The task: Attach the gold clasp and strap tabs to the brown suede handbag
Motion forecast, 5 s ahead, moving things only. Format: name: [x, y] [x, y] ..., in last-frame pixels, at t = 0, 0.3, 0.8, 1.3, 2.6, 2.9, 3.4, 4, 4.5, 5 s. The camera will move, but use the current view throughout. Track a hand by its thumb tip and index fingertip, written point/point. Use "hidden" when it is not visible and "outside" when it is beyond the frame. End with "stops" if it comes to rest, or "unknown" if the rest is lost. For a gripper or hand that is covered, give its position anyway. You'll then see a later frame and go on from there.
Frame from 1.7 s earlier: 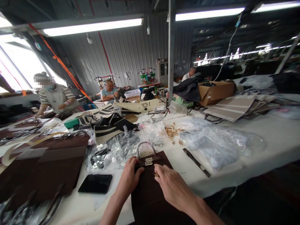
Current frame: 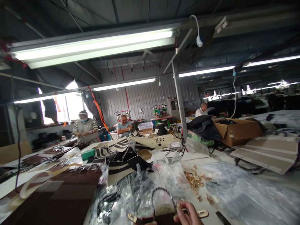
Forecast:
gold clasp: [179, 220] [174, 214] outside outside outside outside outside outside outside outside

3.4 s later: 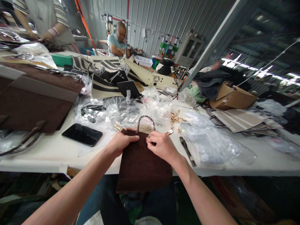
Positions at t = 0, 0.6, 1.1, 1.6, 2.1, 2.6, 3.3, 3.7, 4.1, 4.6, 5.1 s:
brown suede handbag: [144, 161] [143, 161] [143, 162] [145, 164] [146, 166] [143, 170] [143, 167] [146, 164] [145, 167] [137, 171] [134, 171]
small gold strap fitting: hidden hidden hidden hidden hidden hidden hidden hidden [176, 124] [130, 148] [130, 143]
left hand: [142, 138]/[137, 132] [141, 137]/[138, 133] [141, 138]/[138, 134] [142, 136]/[138, 132] [146, 137]/[137, 131] [142, 139]/[136, 133] [139, 134]/[128, 127] [139, 134]/[134, 135] [132, 143]/[134, 139] [127, 146]/[128, 145] [126, 142]/[124, 152]
right hand: [148, 140]/[148, 146] [148, 141]/[149, 147] [147, 141]/[147, 147] [150, 140]/[147, 136] [150, 142]/[155, 135] [150, 141]/[152, 138] [150, 143]/[155, 134] [176, 125]/[176, 129] [175, 125]/[176, 124] [130, 152]/[129, 146] [131, 145]/[131, 141]

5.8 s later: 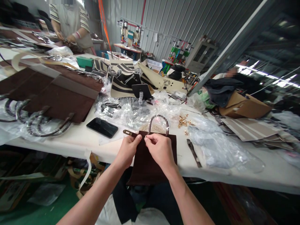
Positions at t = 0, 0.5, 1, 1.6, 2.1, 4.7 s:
brown suede handbag: [149, 160] [150, 160] [151, 162] [155, 158] [154, 160] [151, 150]
left hand: [144, 134]/[144, 143] [144, 136]/[143, 142] [147, 137]/[147, 143] [150, 139]/[148, 138] [149, 140]/[146, 140] [146, 139]/[142, 140]
right hand: [146, 137]/[145, 137] [147, 138]/[146, 138] [149, 141]/[146, 143] [150, 142]/[144, 135] [194, 129]/[189, 131] [163, 158]/[155, 144]

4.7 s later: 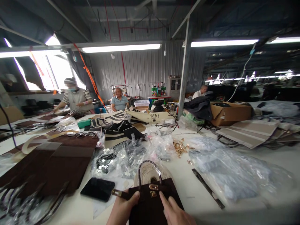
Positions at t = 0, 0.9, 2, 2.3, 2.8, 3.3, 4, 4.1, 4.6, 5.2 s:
brown suede handbag: [151, 203] [159, 214] [158, 213] [157, 212] [156, 212] [156, 214] [156, 215] [156, 216] [160, 214] [160, 214]
small gold strap fitting: hidden [172, 184] [194, 191] [195, 193] [193, 195] [195, 195] [184, 188] [182, 188] [174, 183] [174, 183]
left hand: [140, 189]/[140, 191] [144, 190]/[142, 191] [145, 188]/[143, 189] [144, 189]/[143, 188] [144, 189]/[143, 188] [143, 190]/[142, 189] [144, 190]/[142, 191] [144, 190]/[142, 191] [146, 189]/[145, 189] [147, 189]/[146, 187]
right hand: [171, 210]/[158, 191] [172, 182]/[173, 180] [198, 195]/[191, 190] [197, 197]/[192, 192] [196, 199]/[192, 199] [199, 197]/[197, 193] [173, 216]/[162, 193] [170, 211]/[160, 187] [177, 185]/[172, 183] [177, 184]/[173, 183]

